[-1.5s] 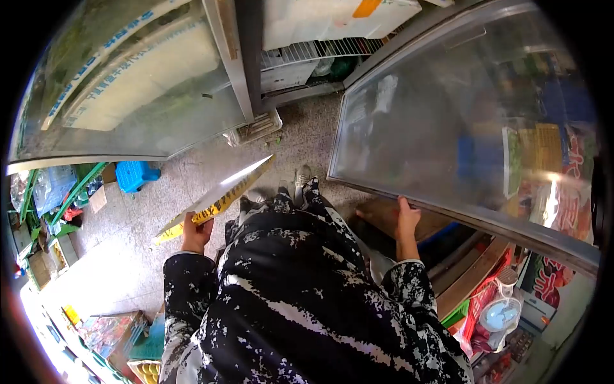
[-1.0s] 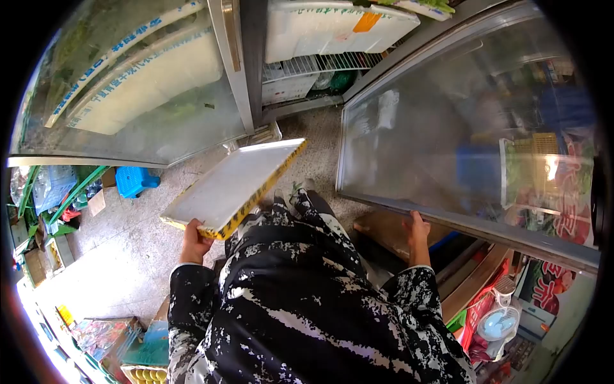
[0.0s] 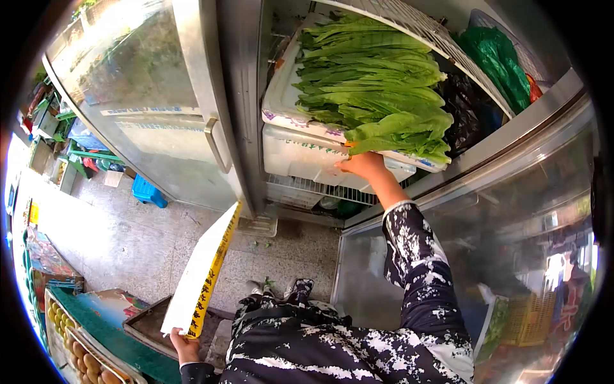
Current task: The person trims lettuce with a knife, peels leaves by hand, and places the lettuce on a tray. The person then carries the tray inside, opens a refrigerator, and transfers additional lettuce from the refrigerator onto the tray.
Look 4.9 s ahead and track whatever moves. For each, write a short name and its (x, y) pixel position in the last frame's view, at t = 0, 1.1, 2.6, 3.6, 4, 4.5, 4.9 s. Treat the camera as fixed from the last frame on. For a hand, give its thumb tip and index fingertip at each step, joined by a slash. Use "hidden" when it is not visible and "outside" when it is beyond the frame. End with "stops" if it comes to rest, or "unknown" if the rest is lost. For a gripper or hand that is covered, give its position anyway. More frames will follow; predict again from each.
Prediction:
white foam tray with yellow tape: (204, 271) (204, 299) (205, 300) (225, 295) (239, 290) (238, 293) (238, 299)
white foam box of lettuce: (326, 158) (309, 175) (351, 217) stops
pale green lettuce head: hidden (313, 145) (308, 186) (239, 262) (216, 233) (212, 234) (202, 238)
small green lettuce head: hidden hidden hidden hidden hidden (368, 189) (317, 283)
left hand: (180, 328)/(182, 318) (181, 380)/(180, 366) outside/(173, 382) outside/(178, 373) outside/(179, 372) (170, 383)/(173, 366) outside/(177, 373)
right hand: (337, 165)/(345, 139) (337, 194)/(343, 180) (335, 213)/(341, 187) (243, 263)/(236, 242) (357, 187)/(372, 164) (380, 204)/(393, 188) (359, 315)/(377, 275)

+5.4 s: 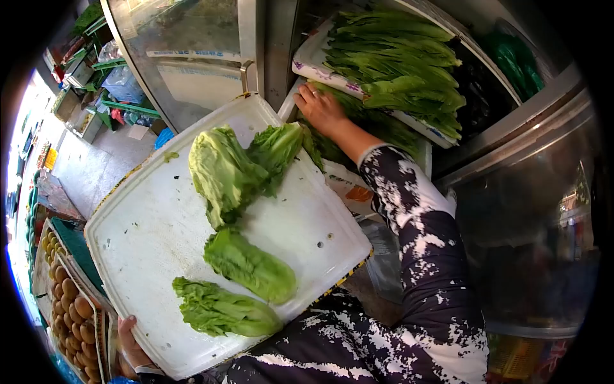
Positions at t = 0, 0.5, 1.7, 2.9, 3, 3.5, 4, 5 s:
pale green lettuce head: (223, 173) (221, 176) (218, 170) (215, 164) (214, 162) (213, 162) (215, 158) (206, 159)
small green lettuce head: (251, 266) (253, 269) (259, 278) (257, 284) (257, 287) (254, 284) (260, 285) (258, 281)
broad leafy lettuce head: (331, 101) (337, 105) (233, 233) (227, 230) (226, 229) (225, 228) (229, 225) (222, 223)
small dark lettuce bunch: hidden hidden hidden (317, 249) (322, 255) (302, 244) (307, 241) (300, 239)
white-stemmed lettuce head: hidden hidden hidden hidden hidden (395, 145) (393, 157) (178, 274)
right hand: (306, 104)/(296, 92) (313, 112)/(314, 105) (295, 92)/(296, 81) (351, 227)/(350, 212) (386, 146)/(394, 141) (385, 168)/(406, 146) (409, 168)/(418, 163) (411, 124)/(424, 123)

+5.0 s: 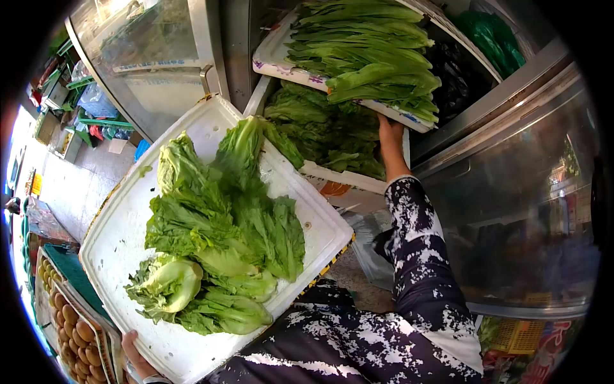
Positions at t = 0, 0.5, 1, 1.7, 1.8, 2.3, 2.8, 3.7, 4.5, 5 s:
white foam tray with yellow tape: (213, 242) (214, 241) (211, 242) (212, 242) (213, 241) (212, 240) (199, 245) (202, 236) (181, 249) (200, 238)
pale green lettuce head: (180, 168) (182, 167) (186, 165) (187, 164) (185, 162) (185, 164) (193, 160) (192, 161) (186, 149) (189, 156)
dark green lettuce piece: (242, 151) (242, 151) (247, 149) (248, 148) (247, 148) (248, 147) (252, 148) (254, 147) (242, 143) (251, 145)
broad leafy lettuce head: (201, 230) (200, 230) (204, 229) (210, 227) (209, 230) (210, 229) (225, 228) (225, 227) (222, 222) (220, 219)
small dark lettuce bunch: (281, 237) (282, 238) (285, 237) (291, 232) (290, 234) (290, 232) (292, 227) (293, 229) (290, 229) (287, 229)
white-stemmed lettuce head: (167, 285) (166, 286) (169, 285) (167, 286) (167, 286) (165, 285) (178, 278) (175, 288) (151, 292) (182, 272)
large green lettuce head: hidden (366, 121) (356, 138) (245, 314) (242, 315) (242, 315) (251, 312) (248, 311) (248, 327) (241, 304)
yellow-green frilly lettuce head: hidden hidden hidden hidden hidden (318, 113) (260, 133) (144, 239) (120, 244) (139, 228)
narrow lettuce head with stem: hidden hidden hidden hidden hidden hidden hidden hidden (113, 225) (136, 285)
left hand: (134, 332)/(139, 316) (131, 331)/(137, 317) (131, 332)/(134, 315) (135, 337)/(134, 318) (136, 337)/(135, 319) (134, 331)/(137, 313) (130, 331)/(130, 313) (129, 330)/(127, 308) (115, 323)/(129, 308) (115, 322)/(127, 308)
right hand: (383, 110)/(398, 107) (375, 111)/(384, 109) (382, 148)/(369, 145) (307, 106)/(299, 88) (313, 100)/(299, 83) (327, 117)/(325, 111) (318, 163)/(300, 164) (284, 89)/(276, 76) (148, 274)/(145, 276) (340, 115)/(329, 100)

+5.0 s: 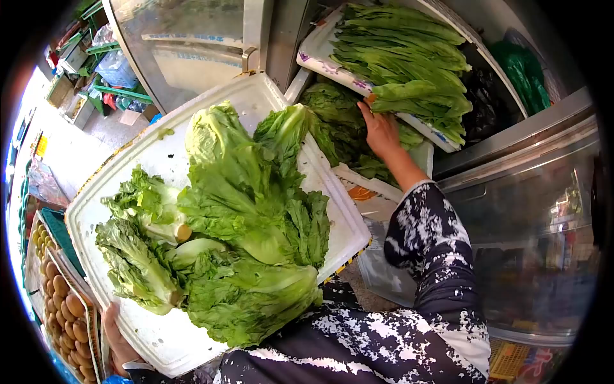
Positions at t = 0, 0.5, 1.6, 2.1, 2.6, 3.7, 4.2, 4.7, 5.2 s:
broad leafy lettuce head: (240, 208) (233, 210) (226, 197) (237, 211) (243, 215) hidden hidden hidden hidden
small dark lettuce bunch: (309, 228) (307, 229) (303, 203) (310, 226) (315, 227) hidden hidden hidden hidden
white-stemmed lettuce head: (192, 259) (190, 260) hidden (181, 276) (187, 276) hidden hidden hidden hidden
large green lettuce head: (251, 300) (250, 301) (235, 334) (271, 296) (275, 299) hidden hidden hidden hidden
yellow-green frilly lettuce head: (151, 206) (149, 207) (148, 207) (148, 216) (154, 220) hidden hidden hidden hidden
lettuce head with thick cut stem: hidden (385, 143) (198, 296) (197, 342) (203, 338) hidden hidden hidden hidden
left hand: (112, 306)/(126, 290) (119, 304)/(132, 290) (126, 311)/(138, 295) (119, 317)/(128, 304) (121, 314)/(127, 306) unknown
right hand: (374, 122)/(366, 105) (385, 136)/(389, 114) (265, 302)/(244, 234) (315, 107)/(310, 90) (322, 109)/(311, 83) (122, 267)/(112, 304) (396, 125)/(410, 125) (403, 105)/(409, 106) (405, 105)/(410, 106)

